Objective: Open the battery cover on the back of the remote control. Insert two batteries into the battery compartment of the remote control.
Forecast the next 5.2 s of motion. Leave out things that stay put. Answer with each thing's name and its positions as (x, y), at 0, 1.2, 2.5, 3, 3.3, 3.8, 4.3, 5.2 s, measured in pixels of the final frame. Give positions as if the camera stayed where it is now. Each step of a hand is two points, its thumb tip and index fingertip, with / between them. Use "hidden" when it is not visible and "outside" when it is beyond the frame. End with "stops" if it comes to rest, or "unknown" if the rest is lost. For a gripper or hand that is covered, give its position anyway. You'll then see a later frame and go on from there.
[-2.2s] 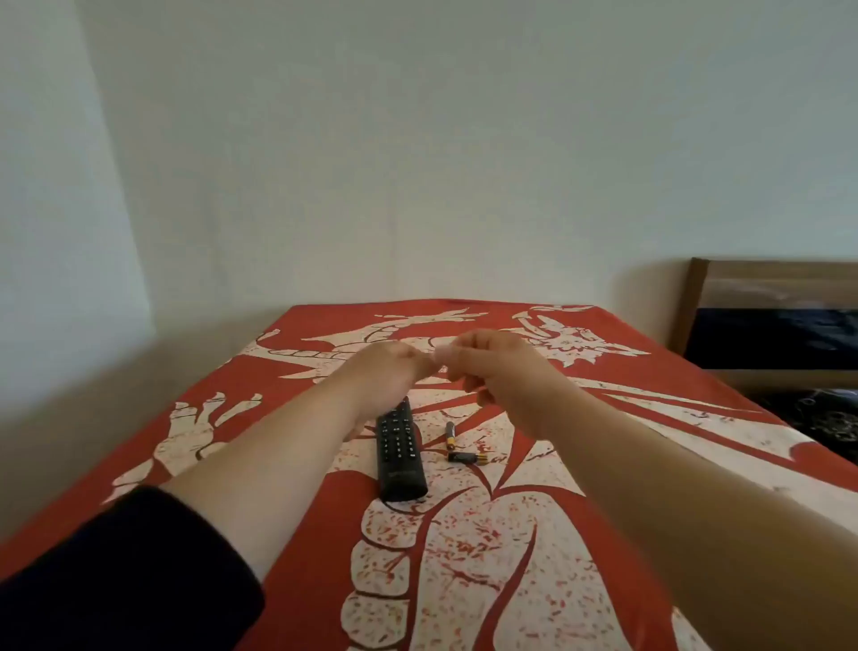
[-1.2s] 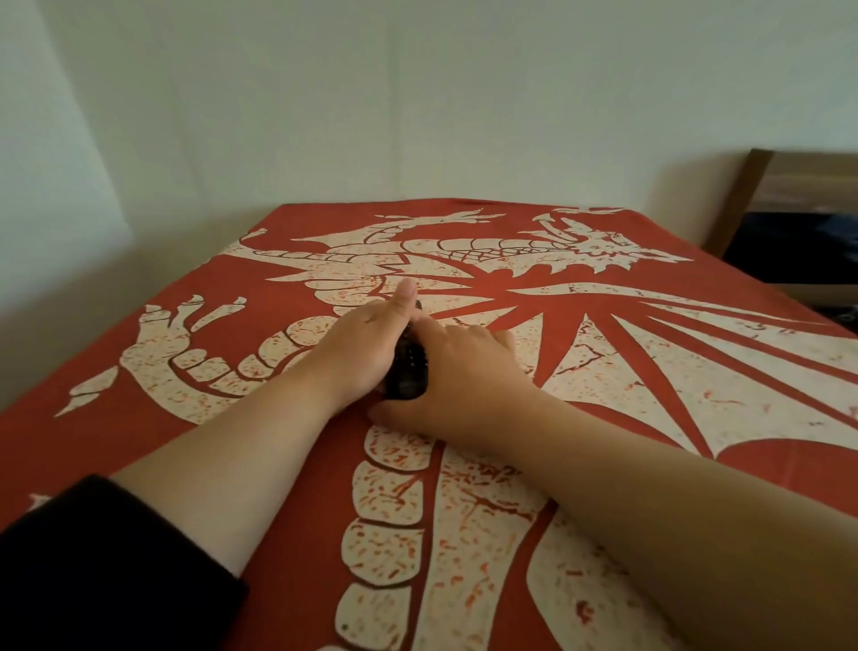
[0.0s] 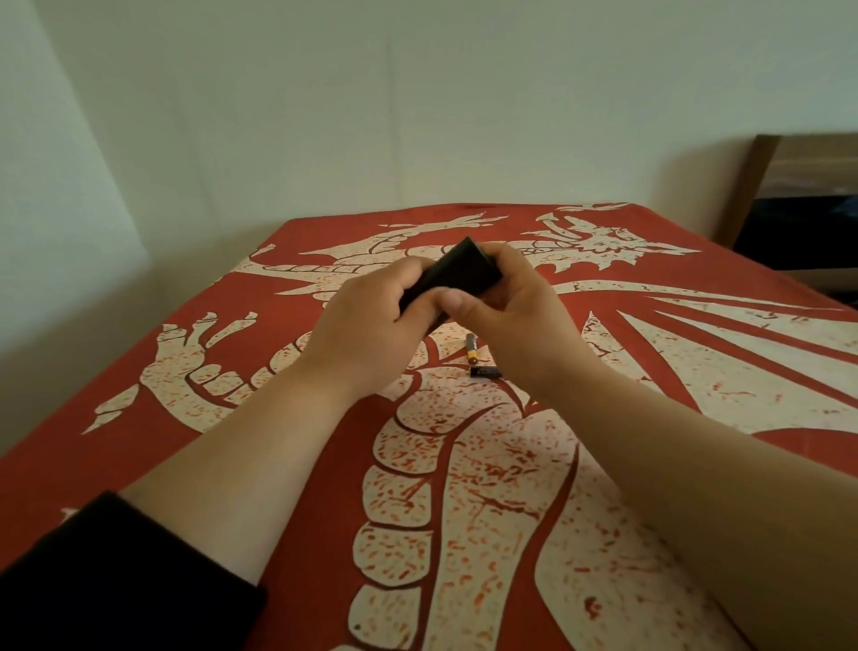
black remote control: (426, 293) (421, 384) (428, 403) (421, 400) (405, 394) (396, 392) (395, 393) (401, 398)
black battery cover: (468, 268) (453, 301) (500, 291) (530, 299) (518, 340) hidden hidden hidden
black and gold battery: (487, 372) (487, 372) (487, 372) (487, 372) (487, 372) (480, 372) (475, 343) (456, 328)
left hand: (448, 283)/(453, 271) (463, 310)/(483, 305) (492, 350)/(498, 336) (474, 348)/(489, 327) (449, 336)/(466, 326) (438, 337)/(454, 329) (409, 286)/(453, 339) (418, 283)/(462, 339)
right hand: (437, 287)/(455, 244) (418, 324)/(439, 277) (468, 290)/(494, 256) (524, 276)/(532, 255) (504, 317)/(497, 305) (471, 372)/(473, 359) (470, 341)/(445, 329) (462, 301)/(465, 294)

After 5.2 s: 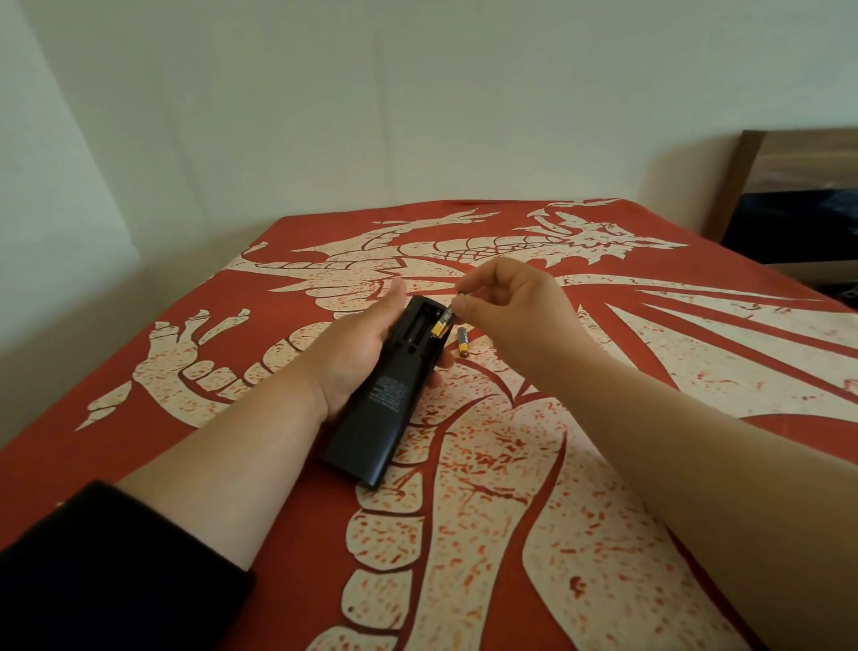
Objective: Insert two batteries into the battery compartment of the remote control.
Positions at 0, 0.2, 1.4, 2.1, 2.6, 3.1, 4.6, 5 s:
black and gold battery: (445, 319) (434, 327) (441, 327) (445, 322) (444, 324) (442, 326) (415, 323) (419, 326)
black and gold battery: (463, 341) (463, 341) (463, 341) hidden hidden hidden (460, 321) (446, 301)
left hand: (408, 277)/(452, 332) (427, 285)/(467, 332) (450, 336)/(460, 317) (451, 332)/(459, 309) (457, 336)/(466, 309) (452, 349)/(459, 316) (408, 348)/(438, 324) (411, 345)/(438, 327)
right hand: (452, 294)/(454, 287) (441, 298)/(446, 293) (442, 301)/(455, 288) (445, 300)/(442, 290) (438, 305)/(448, 296) (443, 308)/(439, 295) (475, 327)/(462, 316) (466, 301)/(454, 296)

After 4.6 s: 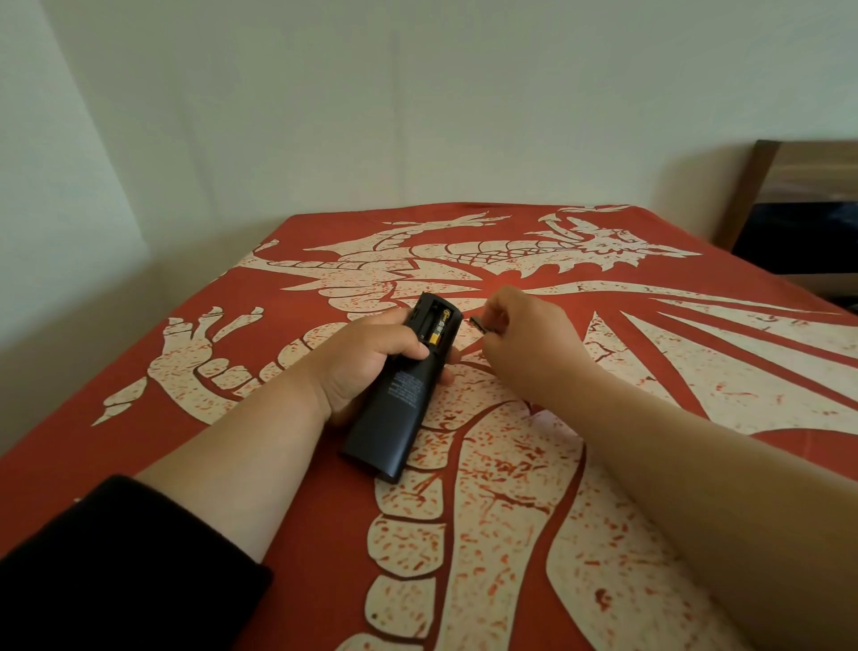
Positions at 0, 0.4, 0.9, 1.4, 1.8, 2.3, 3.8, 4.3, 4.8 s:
black remote control: (405, 385) (404, 386) (403, 393) (403, 399) (402, 401) (408, 400) stops
black and gold battery: (438, 328) (440, 331) (447, 345) (451, 351) (457, 352) (460, 348) stops
black and gold battery: (480, 326) (468, 307) (458, 319) (449, 335) (454, 332) (456, 332) (454, 338) stops
left hand: (426, 352)/(456, 328) (430, 349)/(455, 331) (436, 358)/(466, 340) (452, 340)/(471, 345) (452, 346)/(475, 344) (456, 348)/(476, 340) (458, 368)/(482, 343) (456, 379)/(481, 345) (461, 376)/(481, 346)
right hand: (491, 332)/(479, 321) (484, 306)/(474, 301) (475, 304)/(461, 287) (454, 311)/(462, 311) (463, 299)/(464, 312) (458, 293)/(454, 326) (459, 308)/(459, 318) (461, 311)/(457, 319) (481, 280)/(474, 307)

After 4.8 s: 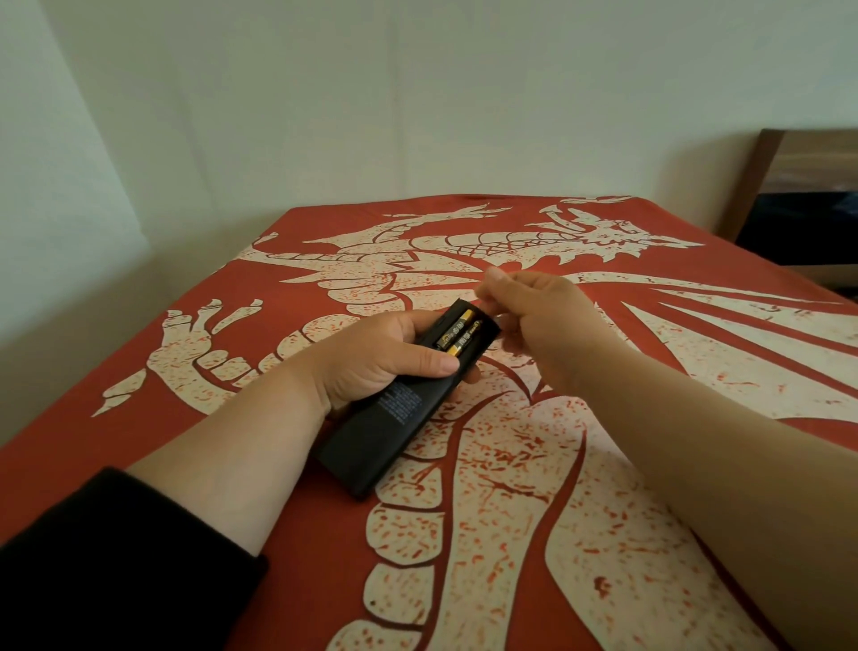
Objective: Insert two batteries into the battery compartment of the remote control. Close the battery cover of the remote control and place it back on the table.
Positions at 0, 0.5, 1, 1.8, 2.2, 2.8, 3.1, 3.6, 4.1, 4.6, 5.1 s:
black remote control: (409, 396) (406, 396) (407, 395) (402, 397) (406, 398) (404, 304) (400, 243) (376, 237) (347, 233) (362, 228) (376, 228)
black battery cover: hidden (516, 322) (514, 283) (505, 304) (528, 276) (515, 305) (491, 307) (472, 294) (427, 314) stops
black and gold battery: (464, 340) (464, 338) (462, 338) (457, 345) (464, 344) (484, 291) (470, 270) (402, 298) (379, 274) (387, 268) (398, 268)
black and gold battery: (454, 330) (456, 328) (454, 328) (449, 337) (455, 334) (481, 275) (473, 258) (416, 296) (392, 270) (400, 265) (410, 265)
left hand: (460, 366)/(481, 336) (452, 350)/(476, 344) (448, 350)/(471, 341) (438, 290)/(476, 348) (431, 286)/(482, 347) (387, 261)/(452, 285) (416, 273)/(439, 252) (361, 246)/(397, 241) (342, 247)/(370, 242) (405, 279)/(397, 232) (407, 273)/(409, 229)
right hand: (481, 269)/(474, 297) (489, 342)/(498, 320) (525, 295)/(511, 269) (514, 272)/(492, 269) (533, 240)/(526, 258) (498, 261)/(489, 285) (491, 262)/(476, 282) (494, 283)/(474, 264) (445, 332)/(434, 301) (443, 336)/(436, 304) (444, 328)/(437, 282)

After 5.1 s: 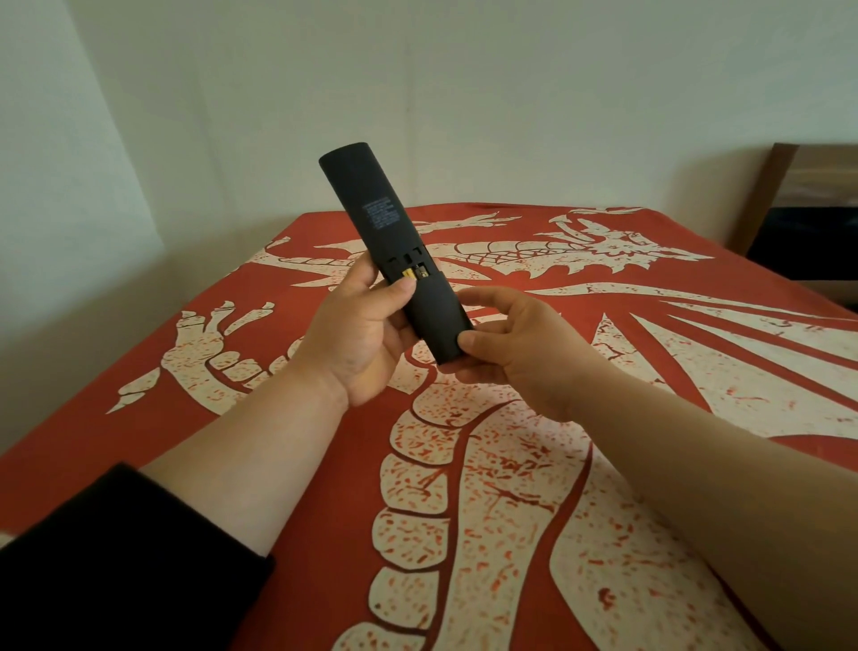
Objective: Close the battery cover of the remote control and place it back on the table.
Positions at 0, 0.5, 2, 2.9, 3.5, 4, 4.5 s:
black remote control: (389, 236) (404, 236) (396, 233) (411, 245) (399, 270) (391, 261) (396, 263)
left hand: (418, 280)/(421, 237) (431, 292)/(436, 246) (430, 276)/(432, 245) (436, 277)/(442, 257) (398, 250)/(412, 254) (398, 256)/(401, 236) (402, 256)/(405, 238)
right hand: (453, 336)/(447, 290) (454, 335)/(450, 309) (450, 331)/(446, 308) (443, 336)/(425, 307) (435, 337)/(418, 322) (439, 333)/(422, 317) (438, 324)/(434, 319)

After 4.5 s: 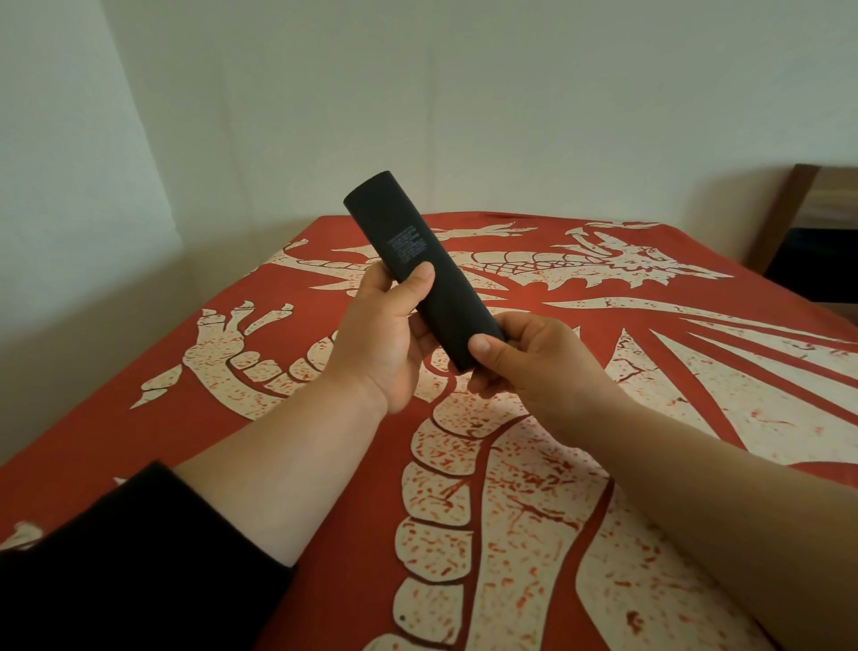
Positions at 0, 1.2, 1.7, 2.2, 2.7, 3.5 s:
black remote control: (424, 271) (456, 298) (462, 286) (491, 255) (497, 298) (501, 296)
left hand: (430, 265)/(433, 247) (499, 312)/(488, 306) (479, 329)/(490, 296) (495, 287)/(507, 275) (488, 295)/(489, 301) (494, 274)/(491, 288)
right hand: (464, 334)/(460, 328) (469, 341)/(481, 327) (465, 347)/(479, 319) (496, 308)/(521, 302) (486, 338)/(485, 313) (505, 298)/(510, 299)

